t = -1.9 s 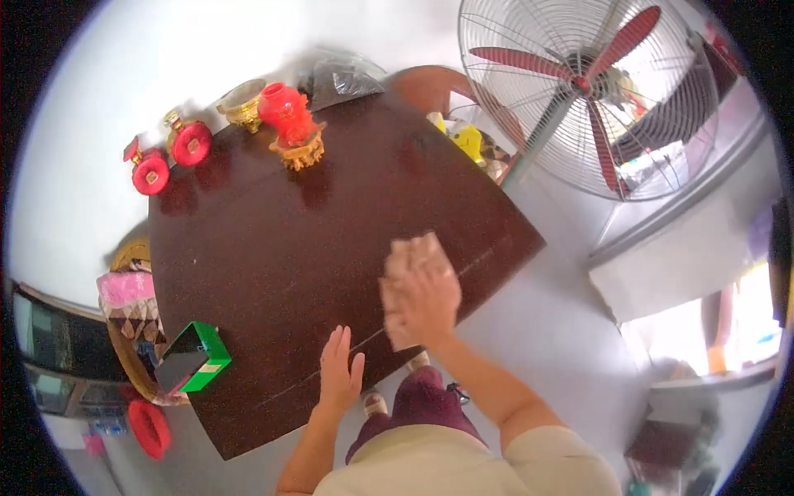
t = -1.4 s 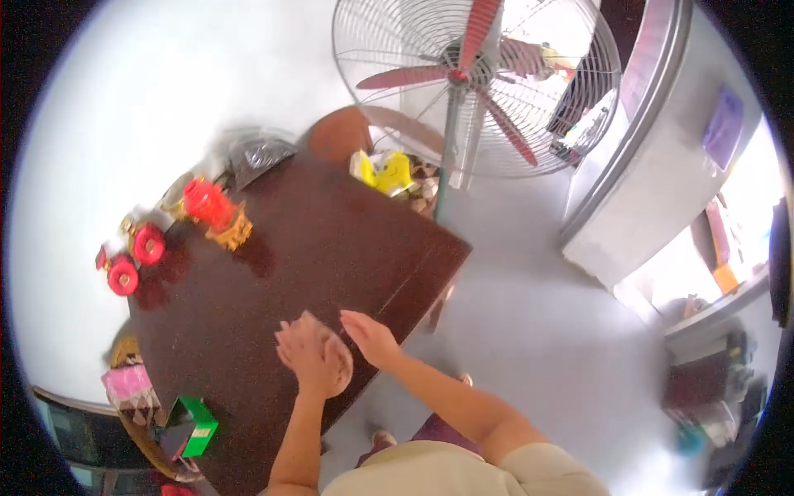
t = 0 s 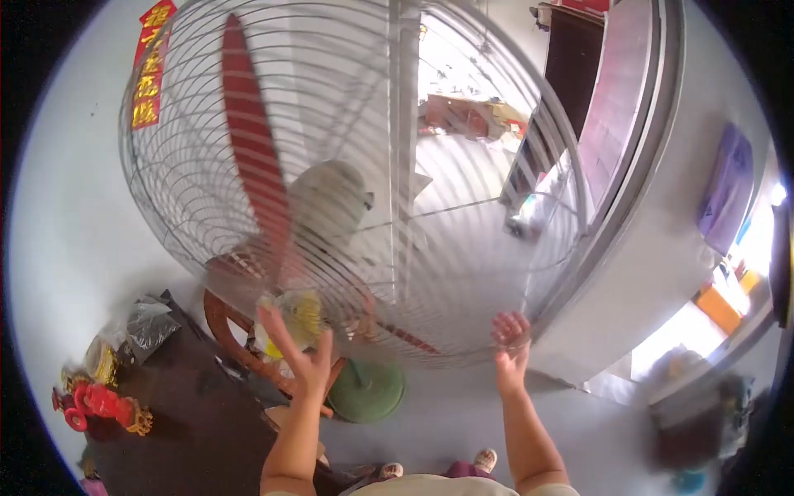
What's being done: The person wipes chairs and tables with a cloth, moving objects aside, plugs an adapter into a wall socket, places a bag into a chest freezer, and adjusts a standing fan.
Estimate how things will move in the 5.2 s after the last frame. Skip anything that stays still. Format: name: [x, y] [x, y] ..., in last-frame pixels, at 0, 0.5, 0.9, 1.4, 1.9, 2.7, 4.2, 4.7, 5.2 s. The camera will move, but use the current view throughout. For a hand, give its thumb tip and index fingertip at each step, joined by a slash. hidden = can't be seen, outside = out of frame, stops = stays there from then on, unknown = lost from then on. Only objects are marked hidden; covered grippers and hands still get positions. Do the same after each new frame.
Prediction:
green standing fan with red blades: [304, 236] [349, 248] [314, 272] [322, 274] [253, 339] [251, 396] [609, 377] [668, 397] [653, 409]
left hand: [331, 332]/[276, 307] [465, 361]/[412, 353] [435, 371]/[389, 370] [490, 355]/[427, 360] [443, 399]/[430, 405] [318, 304]/[308, 323] [497, 375]/[510, 386] [550, 413]/[560, 415] [535, 424]/[547, 422]
right hand: [499, 356]/[516, 311] [520, 347]/[522, 294] [510, 286]/[479, 278] [454, 271]/[431, 281] [338, 272]/[329, 269] [316, 331]/[307, 335] [531, 327]/[534, 336] [574, 383]/[580, 390] [558, 393]/[566, 398]

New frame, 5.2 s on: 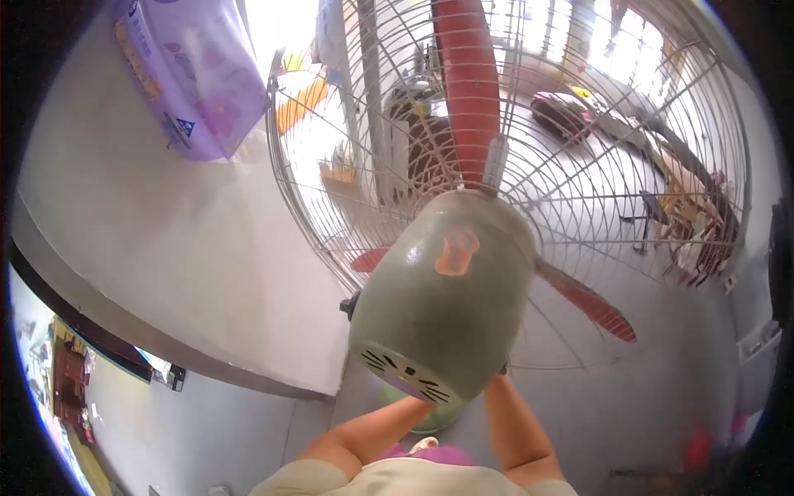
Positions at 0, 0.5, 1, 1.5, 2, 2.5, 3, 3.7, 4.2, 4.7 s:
green standing fan with red blades: [471, 229] [442, 232] [442, 215] [438, 145] [411, 150] [418, 142] [459, 111] [453, 113] stops
left hand: [466, 359]/[460, 345] [452, 356]/[446, 343] [451, 336]/[446, 324] [451, 250]/[445, 241] [437, 260]/[427, 249] [443, 241]/[431, 232] [459, 183]/[450, 175] [436, 272]/[438, 262] [402, 320]/[403, 321] [343, 371]/[324, 359]
right hand: [445, 349]/[442, 334] [439, 347]/[438, 333] [441, 323]/[441, 310] [428, 231]/[430, 226] [415, 221]/[413, 209] [423, 221]/[421, 211] [437, 176]/[440, 167] [442, 193]/[446, 189] [399, 236]/[390, 251] [343, 347]/[334, 337]

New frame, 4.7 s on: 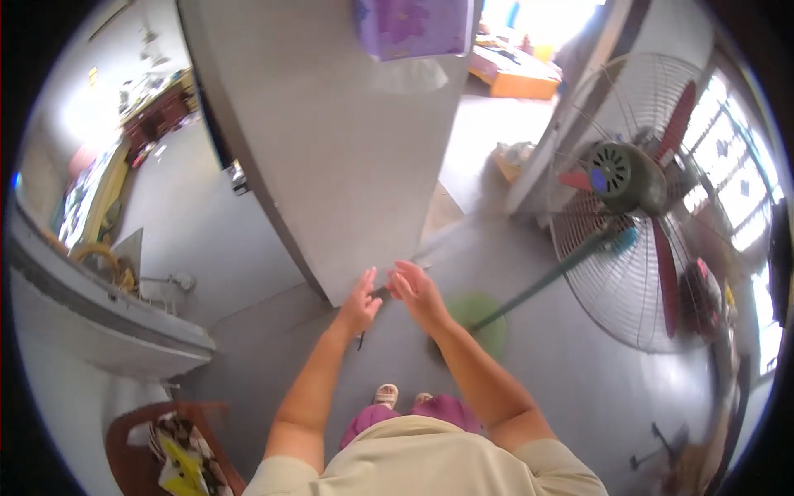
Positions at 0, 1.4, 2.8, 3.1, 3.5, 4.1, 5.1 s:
right hand: [394, 278]/[396, 265] outside outside unknown

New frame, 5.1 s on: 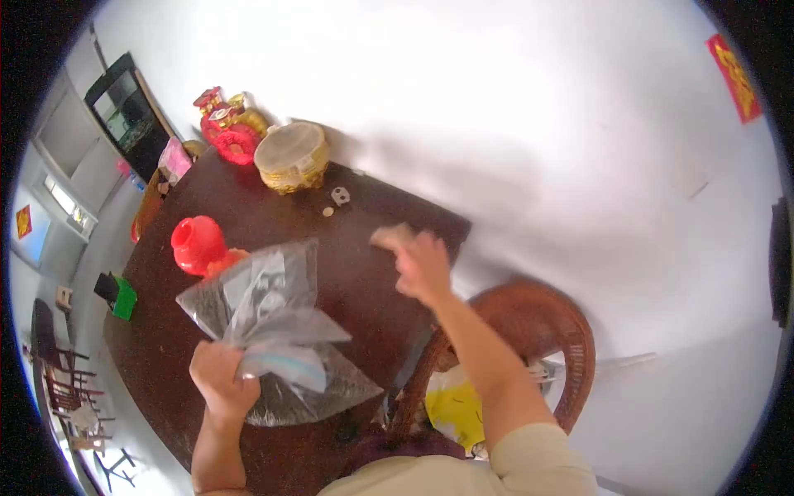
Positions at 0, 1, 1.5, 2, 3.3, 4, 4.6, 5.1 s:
beige cleaning cloth: [397, 241] [385, 291] [449, 224] [418, 356] [309, 292] [309, 292] [307, 242] [325, 201]
clear plastic bag with dark contents: [279, 341] [279, 367] [300, 356] [407, 257] [413, 234] stops
red lamp ornament with gold base: [208, 253] [208, 253] [208, 253] [208, 253] [221, 265] stops
small white piece with black dots: [340, 195] [340, 195] [340, 195] [340, 195] hidden [349, 298] hidden hidden
left hand: [251, 357]/[245, 355] [262, 375]/[256, 381] [286, 372]/[278, 371] [397, 236]/[394, 226] [263, 294]/[215, 280] stops
right hand: [407, 275]/[406, 252] [407, 320]/[396, 299] [445, 256]/[450, 233] [430, 370]/[431, 358] [325, 209]/[331, 192] [357, 311]/[349, 286] [309, 266]/[308, 239] [318, 218]/[321, 194]

